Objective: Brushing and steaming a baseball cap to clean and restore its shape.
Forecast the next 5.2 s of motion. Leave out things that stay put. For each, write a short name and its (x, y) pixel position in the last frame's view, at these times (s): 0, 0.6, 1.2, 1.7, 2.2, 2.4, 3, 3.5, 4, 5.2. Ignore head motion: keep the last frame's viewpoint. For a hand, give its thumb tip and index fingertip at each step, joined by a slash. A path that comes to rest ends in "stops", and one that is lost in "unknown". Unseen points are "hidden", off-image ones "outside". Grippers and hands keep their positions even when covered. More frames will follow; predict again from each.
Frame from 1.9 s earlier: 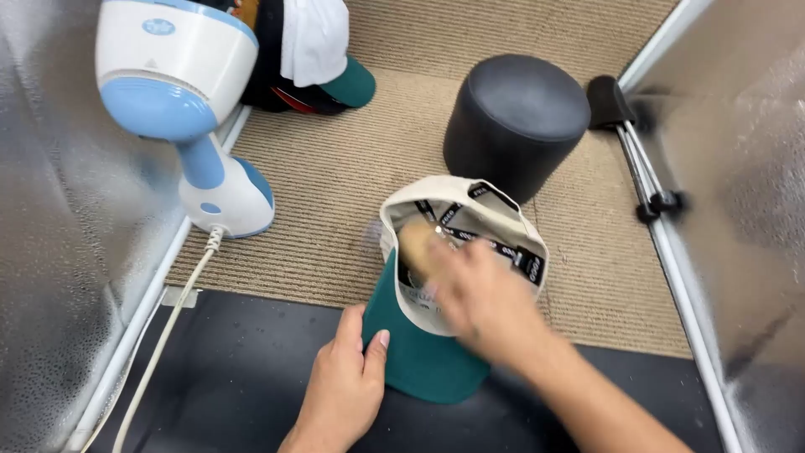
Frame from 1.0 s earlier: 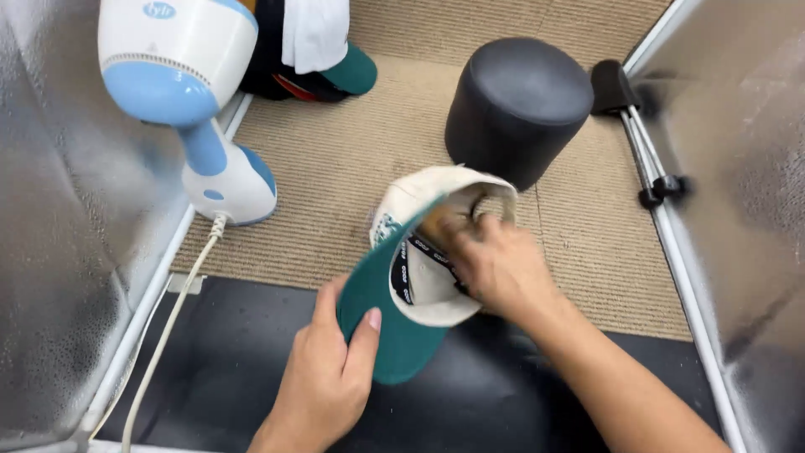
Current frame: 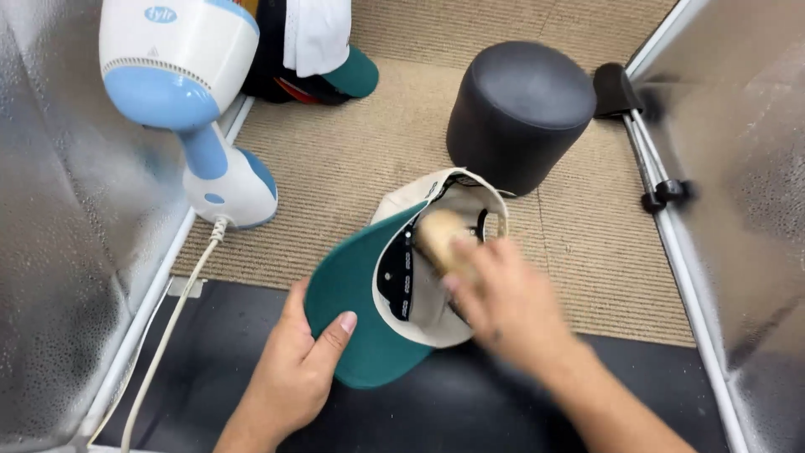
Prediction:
beige Eagles cap with teal brim: (409, 277) (409, 273) (433, 249) (474, 231) (464, 243) (468, 230) (477, 231) (490, 224) (519, 192) (521, 176)
wooden bristle brush: (447, 245) (450, 253) (483, 249) (446, 245) (420, 287) (412, 307) (454, 264) (434, 292) (451, 314) (461, 272)
left hand: (346, 321)/(340, 283) (331, 304)/(314, 271) (376, 284)/(377, 278) (434, 193)/(425, 203) (441, 189)/(433, 185) (442, 180)/(435, 172) (461, 193)/(455, 186) (457, 197)/(465, 176) (443, 208)/(429, 173) (467, 150)/(469, 114)
right hand: (451, 282)/(459, 245) (456, 270)/(462, 237) (481, 272)/(486, 235) (456, 280)/(450, 231) (446, 312)/(438, 288) (438, 338)/(414, 304) (465, 298)/(449, 253) (449, 316)/(440, 274) (453, 295)/(457, 246) (463, 272)/(470, 257)

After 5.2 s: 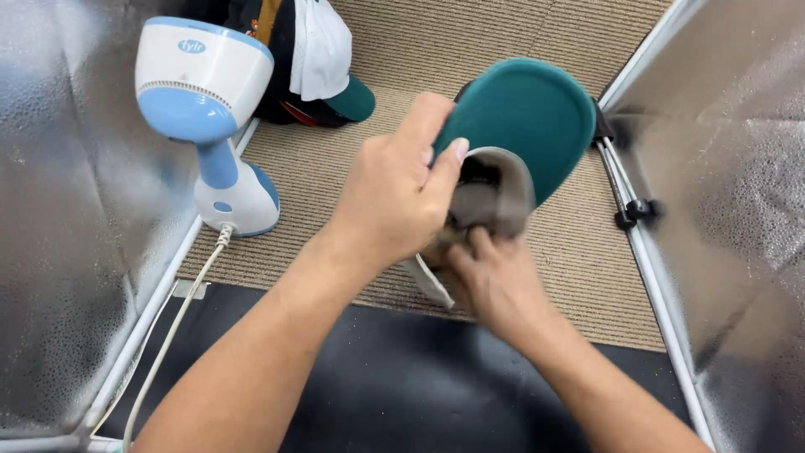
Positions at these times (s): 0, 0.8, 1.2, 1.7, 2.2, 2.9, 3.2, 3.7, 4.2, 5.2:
beige Eagles cap with teal brim: (501, 176) (442, 199) (473, 261) (468, 236) (508, 172) (498, 151) (496, 284) (487, 361) (469, 377) (463, 362)
wooden bristle brush: (450, 262) (583, 327) (598, 360) stops
left hand: (455, 154)/(456, 124) (386, 174)/(376, 160) (439, 289)/(449, 299) (397, 285)/(439, 263) (454, 130)/(435, 114) (454, 78)/(431, 95) (421, 203)/(385, 216) (396, 308)/(404, 262) (384, 290)/(406, 261) (442, 246)/(442, 240)
right hand: (452, 271)/(458, 258) (600, 321)/(584, 314) (569, 251)/(529, 249) (538, 207)/(532, 196) (569, 131)/(552, 99) (581, 96)/(559, 106) (562, 247)/(548, 228) (529, 312)/(530, 270) (515, 280)/(507, 268) (488, 245)/(476, 249)

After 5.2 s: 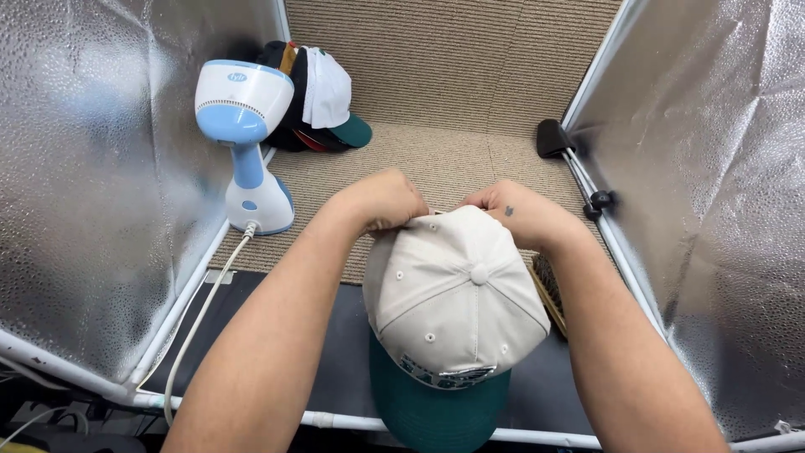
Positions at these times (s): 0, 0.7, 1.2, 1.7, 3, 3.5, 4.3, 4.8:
beige Eagles cap with teal brim: (453, 321) (446, 313) (435, 317) (445, 324) (470, 311) (459, 330) (442, 333) (451, 327)
left hand: (427, 223)/(427, 222) (392, 170)/(387, 179) (360, 370)/(361, 335) (371, 376)/(375, 357) (378, 337)/(390, 356) (385, 360)/(393, 380) (362, 342)/(366, 348) (408, 231)/(410, 239)
right hand: (463, 220)/(456, 227) (457, 211)/(450, 211) (480, 202)/(467, 203) (489, 204)/(476, 207) (545, 209)/(512, 219) (524, 261)/(505, 245) (507, 250)/(503, 271) (459, 238)/(457, 240)

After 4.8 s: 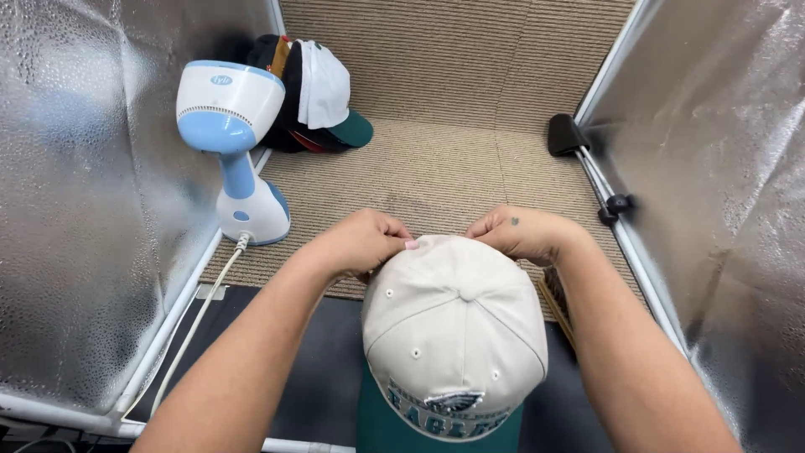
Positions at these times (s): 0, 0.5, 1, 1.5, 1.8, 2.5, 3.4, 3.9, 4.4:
beige Eagles cap with teal brim: (453, 346) (453, 350) (453, 352) (445, 358) (447, 361) (447, 362) (449, 359) (455, 364) (446, 367)
wooden bristle brush: (556, 308) (556, 308) (556, 308) (556, 308) (556, 308) (556, 308) (575, 312) (587, 331) (587, 331)
left hand: (408, 244)/(411, 252) (406, 264)/(410, 273) (391, 259)/(397, 266) (385, 255)/(388, 260) (371, 388)/(355, 352) (379, 399)/(381, 388) (387, 401)/(359, 370) (391, 386)/(375, 339) (373, 303)/(367, 248)
right hand: (463, 250)/(461, 252) (462, 270)/(453, 276) (545, 335)/(524, 305) (514, 328)/(510, 306) (517, 327)/(511, 307) (455, 230)/(453, 237) (556, 306)/(564, 257) (546, 356)/(529, 316) (515, 283)/(496, 245)

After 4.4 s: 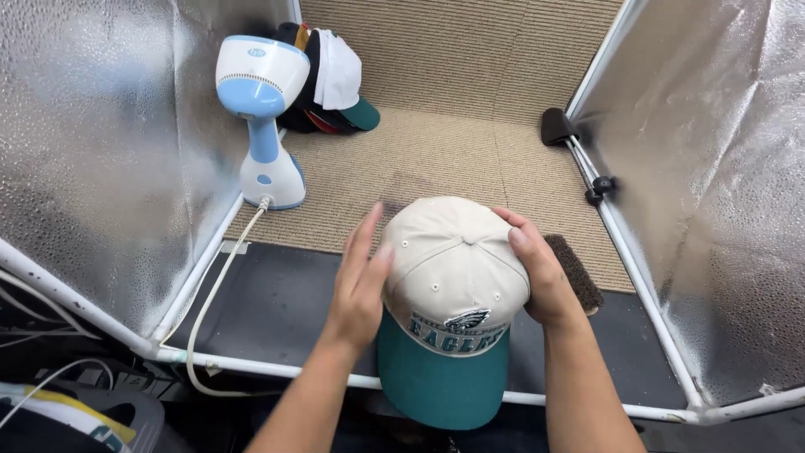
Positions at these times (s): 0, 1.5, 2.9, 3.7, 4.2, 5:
wooden bristle brush: (574, 274) (579, 232) (468, 205) (470, 198) (496, 205) (549, 251)
left hand: (388, 242)/(381, 198) (476, 315)/(433, 251) (477, 316)/(406, 267) stops
right hand: (514, 231)/(496, 203) (607, 247)/(636, 225) (498, 225)/(488, 202) (482, 193)/(476, 184) (520, 199)/(501, 193) (575, 254)/(560, 227)

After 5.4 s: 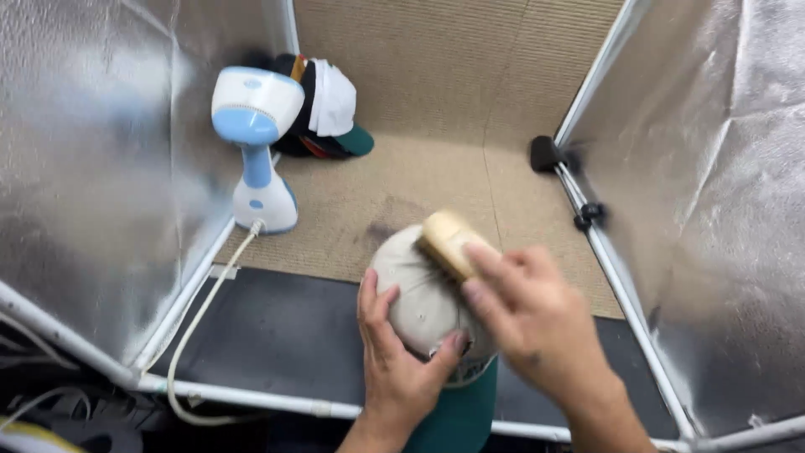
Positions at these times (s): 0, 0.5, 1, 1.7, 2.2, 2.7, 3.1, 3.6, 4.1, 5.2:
beige Eagles cap with teal brim: (435, 327) (447, 328) (447, 327) (444, 319) (437, 349) (443, 329) (438, 328) (447, 329) (446, 334) (438, 326)
wooden bristle brush: (458, 252) (533, 327) (452, 226) (498, 225) (457, 234) (403, 259) (354, 277) (431, 232) (453, 221) (409, 219)
left hand: (463, 339)/(394, 289) (467, 335)/(397, 282) (460, 336)/(395, 287) (444, 302)/(399, 270) (465, 263)/(448, 212) (414, 288)/(402, 236) (351, 286)/(336, 244) (436, 256)/(448, 226) (451, 237)/(447, 227) (423, 215)/(402, 219)
right hand: (476, 293)/(473, 252) (528, 306)/(519, 305) (476, 234)/(464, 215) (502, 257)/(528, 205) (430, 341)/(449, 283) (427, 333)/(440, 297) (430, 332)/(454, 294) (414, 343)/(490, 285) (414, 347)/(496, 288) (414, 351)/(492, 291)

